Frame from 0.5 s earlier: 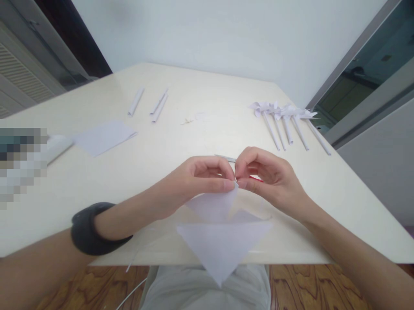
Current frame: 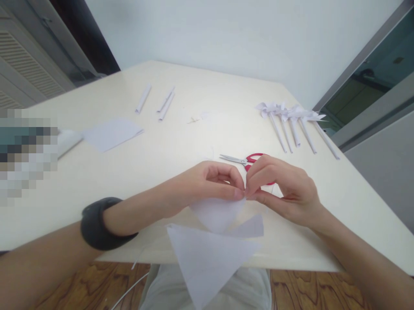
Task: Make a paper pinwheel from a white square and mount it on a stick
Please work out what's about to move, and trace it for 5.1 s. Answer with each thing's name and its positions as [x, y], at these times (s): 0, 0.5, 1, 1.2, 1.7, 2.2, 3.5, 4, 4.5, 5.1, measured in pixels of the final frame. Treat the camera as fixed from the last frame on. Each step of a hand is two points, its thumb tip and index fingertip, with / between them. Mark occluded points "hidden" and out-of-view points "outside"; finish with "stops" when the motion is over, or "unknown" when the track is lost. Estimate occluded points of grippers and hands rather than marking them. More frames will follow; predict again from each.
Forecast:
white paper square with diagonal cuts: [219, 237] [223, 226] [223, 212] [223, 211] [223, 211] [227, 219] [237, 218] [237, 219] [225, 205] [212, 219]
left hand: [246, 195]/[245, 196] [242, 188]/[240, 190] [240, 182]/[242, 184] [239, 183]/[241, 183] [238, 183]/[244, 183] [237, 183]/[244, 185] [239, 184]/[247, 186] [239, 183]/[247, 186] [244, 184]/[246, 183] [239, 183]/[244, 184]
right hand: [249, 193]/[249, 200] [249, 187]/[247, 193] [247, 185]/[247, 187] [246, 184]/[246, 183] [244, 185]/[248, 181] [248, 183]/[249, 183] [245, 188]/[249, 183] [247, 184]/[249, 184] [247, 182]/[249, 183] [244, 183]/[248, 183]

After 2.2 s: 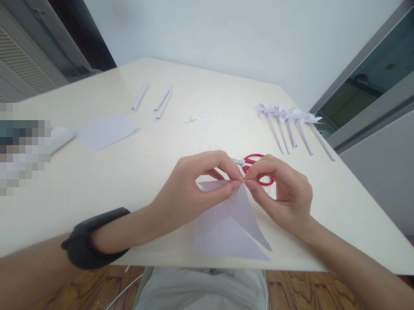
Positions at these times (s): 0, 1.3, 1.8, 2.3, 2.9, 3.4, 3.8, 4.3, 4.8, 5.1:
white paper square with diagonal cuts: [225, 220] [235, 220] [235, 221] [224, 207] [210, 221] [210, 214] [211, 202] stops
red-handled scissors: [243, 163] [243, 163] [243, 163] [243, 163] [243, 163] [243, 162] [248, 150] [251, 162] [244, 171] [244, 172]
left hand: [236, 184]/[243, 187] [238, 185]/[246, 187] [238, 184]/[246, 187] [242, 185]/[245, 184] [238, 184]/[243, 185] [237, 178]/[241, 180] [232, 165]/[234, 169] [230, 164]/[232, 168] [224, 169]/[229, 169] [225, 170]/[228, 169]
right hand: [247, 185]/[248, 184] [244, 190]/[248, 184] [246, 186]/[248, 186] [246, 183]/[248, 184] [243, 184]/[247, 185] [264, 173]/[264, 172] [257, 169]/[256, 165] [237, 186]/[253, 167] [237, 189]/[251, 170] [237, 189]/[251, 170]

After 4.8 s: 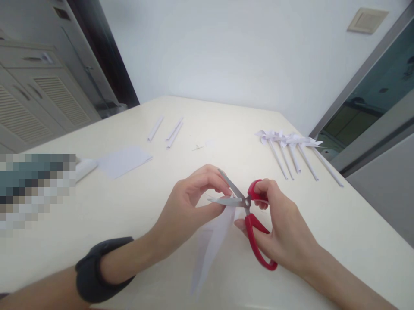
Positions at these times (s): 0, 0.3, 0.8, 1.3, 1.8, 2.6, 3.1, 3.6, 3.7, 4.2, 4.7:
white paper square with diagonal cuts: [213, 239] [212, 239] [215, 236] [214, 236] [214, 233] [216, 235] [215, 234] [216, 231] [216, 230] [224, 246] [228, 240]
red-handled scissors: [246, 202] [246, 203] [246, 202] [248, 204] [247, 203] [248, 204] [248, 203] [249, 202] [249, 201] [253, 184] [249, 191]
left hand: [227, 201]/[231, 203] [228, 203]/[230, 203] [229, 202]/[231, 202] [233, 200]/[233, 201] [233, 197]/[231, 200] [231, 199]/[230, 199] [231, 199]/[230, 198] [233, 197]/[231, 198] [233, 195]/[231, 196] [240, 200]/[235, 200] [238, 207]/[236, 201]
right hand: [241, 221]/[253, 201] [240, 221]/[253, 201] [243, 218]/[253, 201] [250, 222]/[256, 204] [249, 219]/[258, 206] [252, 223]/[257, 202] [247, 219]/[258, 202] [248, 218]/[258, 202] [248, 217]/[260, 202] [261, 191]/[265, 186] [257, 195]/[255, 190]

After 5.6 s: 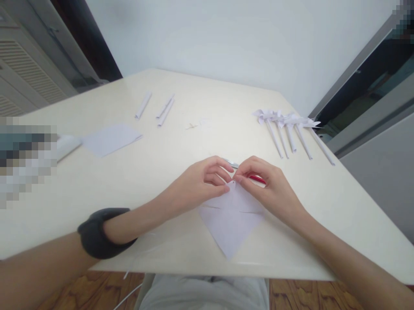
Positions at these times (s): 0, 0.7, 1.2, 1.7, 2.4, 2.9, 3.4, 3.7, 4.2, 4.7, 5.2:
white paper square with diagonal cuts: [232, 214] [237, 195] [236, 217] [228, 213] [232, 217] [229, 216] [226, 208] [228, 211] [228, 220] [231, 223] [223, 222]
left hand: [230, 189]/[233, 176] [230, 186]/[231, 174] [230, 200]/[236, 192] [234, 183]/[235, 187] [235, 181]/[238, 194] [232, 179]/[235, 194] [232, 173]/[236, 184] [233, 176]/[238, 188] [236, 186]/[234, 199] [233, 190]/[230, 202] [234, 187]/[226, 201]
right hand: [239, 178]/[236, 182] [246, 175]/[248, 179] [242, 179]/[245, 181] [238, 181]/[240, 180] [240, 180]/[239, 184] [242, 181]/[236, 187] [246, 181]/[231, 175] [249, 179]/[232, 178] [237, 187]/[240, 185] [236, 185]/[239, 188] [237, 185]/[239, 189]

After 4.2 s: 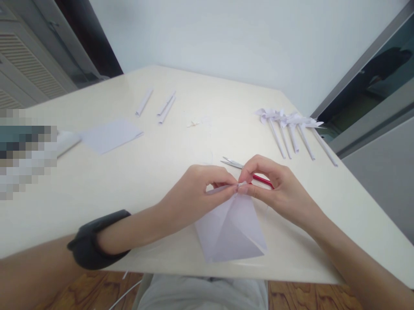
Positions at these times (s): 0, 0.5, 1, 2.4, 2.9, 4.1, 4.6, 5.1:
white paper square with diagonal cuts: [230, 220] [232, 223] [225, 223] [227, 220] [225, 224] [228, 230] [232, 237] [215, 250]
left hand: [238, 186]/[236, 199] [235, 190]/[232, 202] [237, 187]/[228, 201] [233, 183]/[232, 197] [232, 188]/[231, 199] [235, 190]/[232, 203] [240, 193]/[241, 210] [244, 210]/[240, 229]
right hand: [239, 187]/[243, 185] [239, 185]/[241, 188] [240, 185]/[242, 189] [238, 184]/[241, 189] [237, 185]/[242, 192] [241, 186]/[243, 192] [241, 192]/[243, 192] [249, 201]/[247, 207]

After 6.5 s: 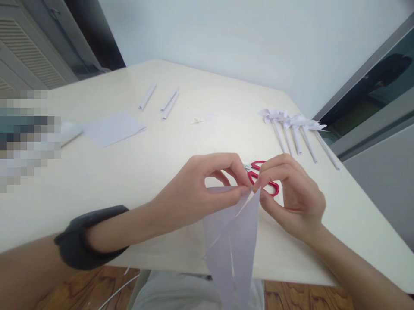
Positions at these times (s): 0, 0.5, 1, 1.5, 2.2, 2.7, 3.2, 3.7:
white paper square with diagonal cuts: [230, 236] [222, 234] [228, 227] [227, 229] [230, 227] [230, 225] [239, 223] [233, 221]
left hand: [247, 188]/[252, 191] [246, 190]/[252, 193] [249, 186]/[250, 192] [245, 186]/[248, 190] [243, 189]/[246, 197] [247, 187]/[253, 194] [249, 191]/[257, 205] [249, 184]/[247, 186]
right hand: [256, 190]/[256, 191] [254, 188]/[254, 188] [253, 189]/[252, 186] [252, 187]/[254, 188] [253, 184]/[250, 189] [253, 182]/[252, 188] [256, 185]/[254, 191] [248, 179]/[250, 186]

